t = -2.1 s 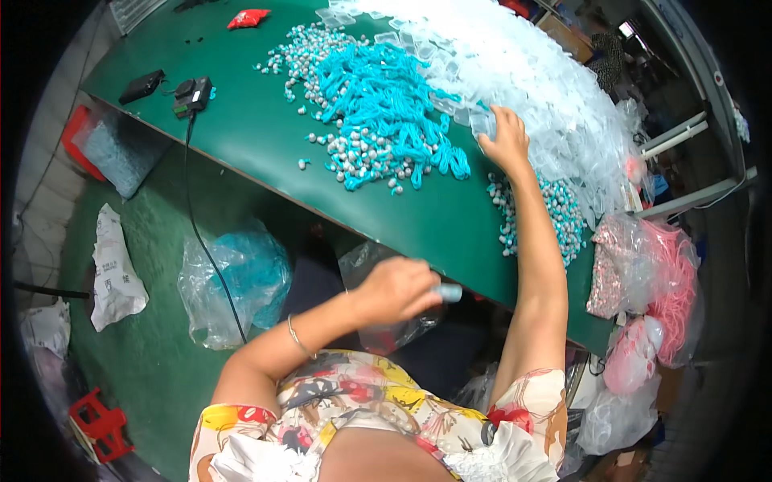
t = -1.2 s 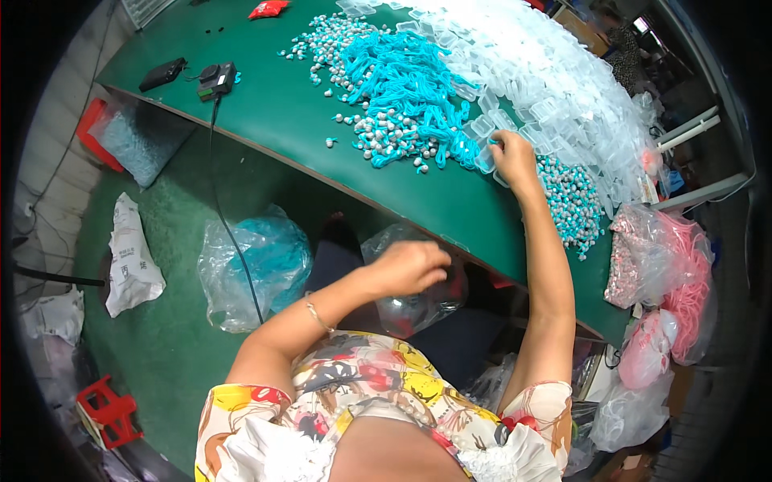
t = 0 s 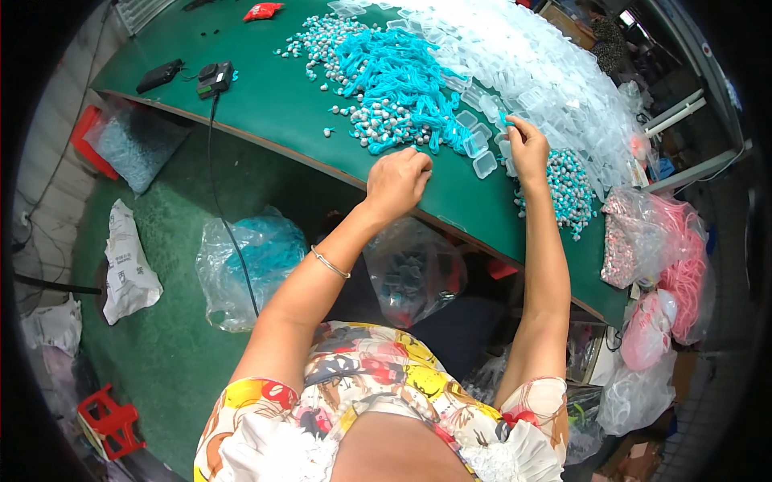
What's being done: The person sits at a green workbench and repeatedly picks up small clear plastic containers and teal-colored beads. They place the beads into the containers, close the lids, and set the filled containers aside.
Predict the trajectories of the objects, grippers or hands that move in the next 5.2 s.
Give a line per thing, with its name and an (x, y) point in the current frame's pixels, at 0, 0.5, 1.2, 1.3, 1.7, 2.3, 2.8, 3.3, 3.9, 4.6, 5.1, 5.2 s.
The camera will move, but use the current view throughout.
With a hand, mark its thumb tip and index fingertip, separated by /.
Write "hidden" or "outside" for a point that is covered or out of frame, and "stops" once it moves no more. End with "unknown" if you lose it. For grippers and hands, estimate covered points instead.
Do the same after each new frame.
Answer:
small clear plastic container: (504, 147) (462, 188) (456, 193) (456, 194) (453, 192) (455, 192) (455, 192) (456, 191) (458, 193) (453, 191) (461, 193) (461, 194)
teal cord bundle: (503, 120) (467, 198) (456, 198) (456, 199) (450, 194) (455, 199) (455, 199) (459, 202) (458, 201) (450, 200) (462, 200) (462, 200)
left hand: (428, 173)/(425, 169) (427, 178)/(426, 172) (420, 179)/(427, 176) (420, 181)/(428, 177) (427, 184)/(431, 178) (426, 183)/(426, 174) (439, 202)/(442, 192) (447, 205)/(450, 199) (443, 211)/(444, 183) (444, 208)/(444, 183) (445, 192)/(446, 189) (447, 194)/(449, 190)
right hand: (508, 127)/(506, 118) (459, 208)/(464, 197) (463, 212)/(472, 198) (465, 211)/(472, 197) (456, 201)/(457, 189) (527, 205)/(528, 200) (516, 213)/(518, 208) (465, 210)/(467, 206) (475, 195)/(475, 185) (455, 192)/(455, 184) (480, 191)/(479, 183) (478, 194)/(475, 186)

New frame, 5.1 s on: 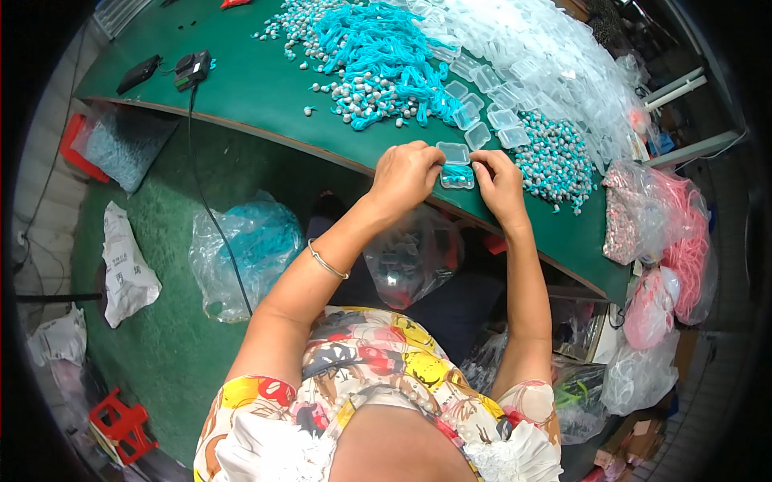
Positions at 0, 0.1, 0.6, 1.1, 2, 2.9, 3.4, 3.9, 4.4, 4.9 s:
small clear plastic container: (455, 166) (455, 168) (454, 169) (453, 168) (457, 173) (459, 173) (458, 178) stops
teal cord bundle: (456, 174) (456, 174) (458, 179) (456, 179) (456, 183) (458, 183) (461, 193) (458, 187) stops
left hand: (438, 166)/(439, 163) (440, 167)/(441, 164) (450, 193)/(445, 176) (445, 193)/(440, 178) (443, 189)/(454, 167) (438, 192)/(464, 191) (440, 194)/(462, 185) (440, 190)/(462, 159) (442, 190)/(460, 162) (442, 192)/(457, 164)
right hand: (475, 164)/(474, 156) (473, 167)/(470, 159) (474, 167)/(468, 159) (475, 158)/(470, 149) (476, 166)/(477, 157) (479, 169)/(479, 162) (475, 182)/(475, 176) (482, 203)/(483, 187) (463, 206)/(466, 187) (461, 210)/(476, 186)

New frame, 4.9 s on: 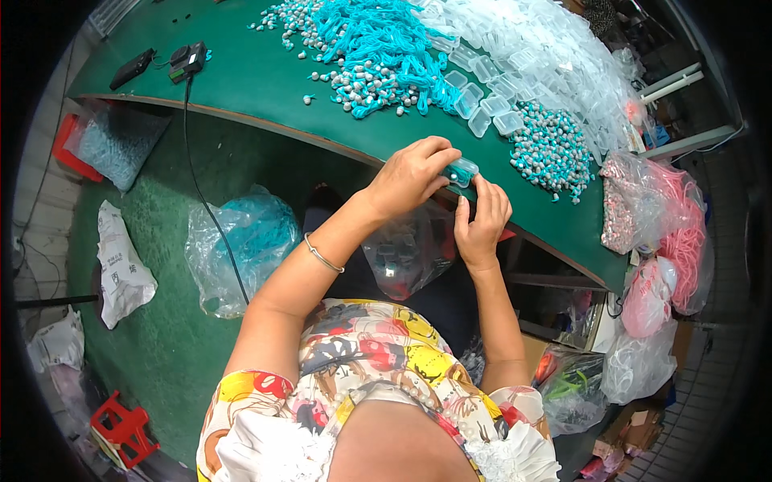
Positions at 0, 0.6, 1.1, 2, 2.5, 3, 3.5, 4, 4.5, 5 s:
small clear plastic container: (461, 172) (461, 173) (457, 172) (466, 232) (442, 238) hidden hidden hidden hidden hidden
small clear plastic container: (480, 122) (480, 122) (480, 122) (480, 122) (482, 124) (473, 150) (460, 155) stops
teal cord bundle: (460, 175) (461, 174) (457, 172) (466, 232) (442, 238) hidden hidden hidden hidden hidden
left hand: (443, 180)/(458, 152) (443, 180)/(452, 165) (444, 178)/(452, 160) (458, 244)/(453, 223) (436, 244)/(435, 231) (428, 239)/(433, 230) (396, 115)/(398, 111) (417, 141)/(417, 133) (459, 166)/(454, 160) (455, 177)/(455, 152)
right hand: (462, 199)/(477, 174) (464, 202)/(477, 178) (460, 179)/(466, 162) (463, 237)/(471, 219) (481, 140)/(487, 135) (471, 168)/(480, 169) (517, 154)/(520, 151) (505, 147)/(507, 141) (472, 166)/(474, 163) (466, 110)/(469, 109)

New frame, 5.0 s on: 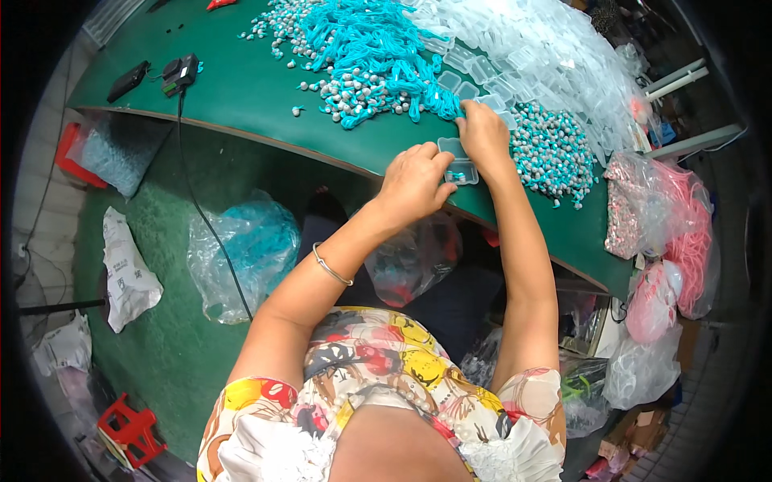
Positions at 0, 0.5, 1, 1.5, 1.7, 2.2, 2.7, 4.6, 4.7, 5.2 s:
small clear plastic container: (457, 161) (454, 164) (453, 164) (455, 180) (459, 178) (451, 182) hidden hidden hidden hidden
small clear plastic container: (498, 111) (498, 111) (498, 111) (498, 111) (498, 111) (498, 111) (486, 122) (430, 143) stops
teal cord bundle: (458, 114) (454, 170) (454, 174) (454, 181) (458, 180) (451, 182) hidden hidden hidden hidden
teal and gray bead: (297, 111) (297, 111) (297, 111) (297, 111) (297, 111) (297, 111) (297, 111) hidden hidden (457, 184)
left hand: (450, 186)/(450, 159) (444, 190)/(443, 162) (442, 188)/(441, 162) (444, 189)/(452, 157) (446, 185)/(452, 162) (447, 186)/(438, 178) (434, 250)/(436, 234) (300, 113)/(298, 106) (316, 115)/(314, 107) (453, 185)/(457, 177)
right hand: (462, 114)/(466, 113) (473, 178)/(473, 168) (470, 154)/(468, 141) (471, 181)/(473, 171) (464, 190)/(468, 169) (457, 181)/(455, 172) (484, 135)/(496, 111) (480, 174)/(495, 164) (503, 150)/(507, 139) (488, 186)/(488, 177)

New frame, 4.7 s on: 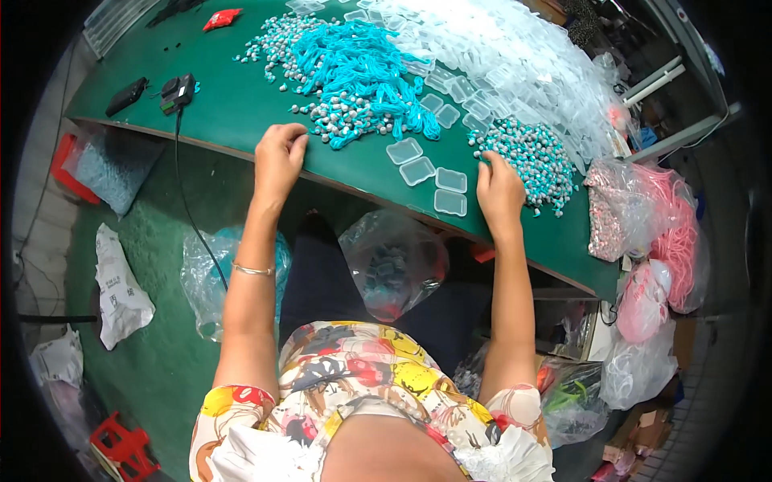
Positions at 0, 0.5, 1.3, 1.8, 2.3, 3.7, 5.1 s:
small clear plastic container: (450, 192) (450, 192) (449, 202) (455, 195) (455, 192) (454, 190) (428, 220)
teal cord bundle: hidden hidden (410, 126) (413, 124) (439, 137) (454, 200) (426, 220)
left hand: (304, 137)/(302, 129) (434, 200)/(437, 191) (446, 214)/(447, 194) (445, 214)/(444, 197) (447, 214)/(446, 192) (444, 212)/(443, 188) (419, 224)/(414, 212)
right hand: (480, 164)/(484, 154) (467, 199)/(467, 190) (410, 139)/(419, 131) (417, 128)/(422, 124) (454, 139)/(453, 132) (466, 180)/(465, 168) (428, 220)/(431, 209)

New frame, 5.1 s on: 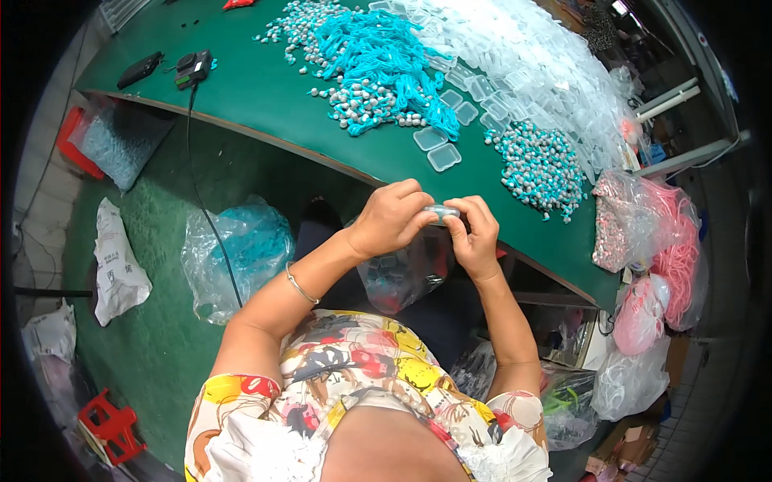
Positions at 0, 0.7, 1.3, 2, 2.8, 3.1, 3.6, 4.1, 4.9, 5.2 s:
small clear plastic container: (437, 148) (434, 165) (432, 168) (433, 167) (435, 171) (436, 172) (440, 174) (440, 182) (434, 257) hidden
small clear plastic container: (458, 107) (458, 107) (458, 107) (458, 107) (458, 107) (458, 107) (458, 107) (458, 107) (463, 109) (477, 161)
teal cord bundle: hidden (445, 141) (445, 141) (445, 141) (454, 150) (432, 177) (439, 182) (440, 182) (434, 257) hidden
left hand: (434, 217)/(430, 205) (368, 136)/(367, 125) (395, 158)/(395, 148) (426, 180)/(424, 172) (428, 193)/(428, 168) (428, 193)/(427, 166) (427, 193)/(429, 164) (431, 187)/(429, 174) (427, 263)/(422, 251) (427, 246)/(425, 238)
right hand: (443, 214)/(447, 204) (432, 189)/(433, 184) (491, 145)/(495, 140) (440, 183)/(443, 174) (465, 155)/(464, 146) (446, 180)/(443, 173) (451, 167)/(456, 154) (443, 192)/(444, 175) (467, 125)/(470, 110) (490, 161)/(498, 141)

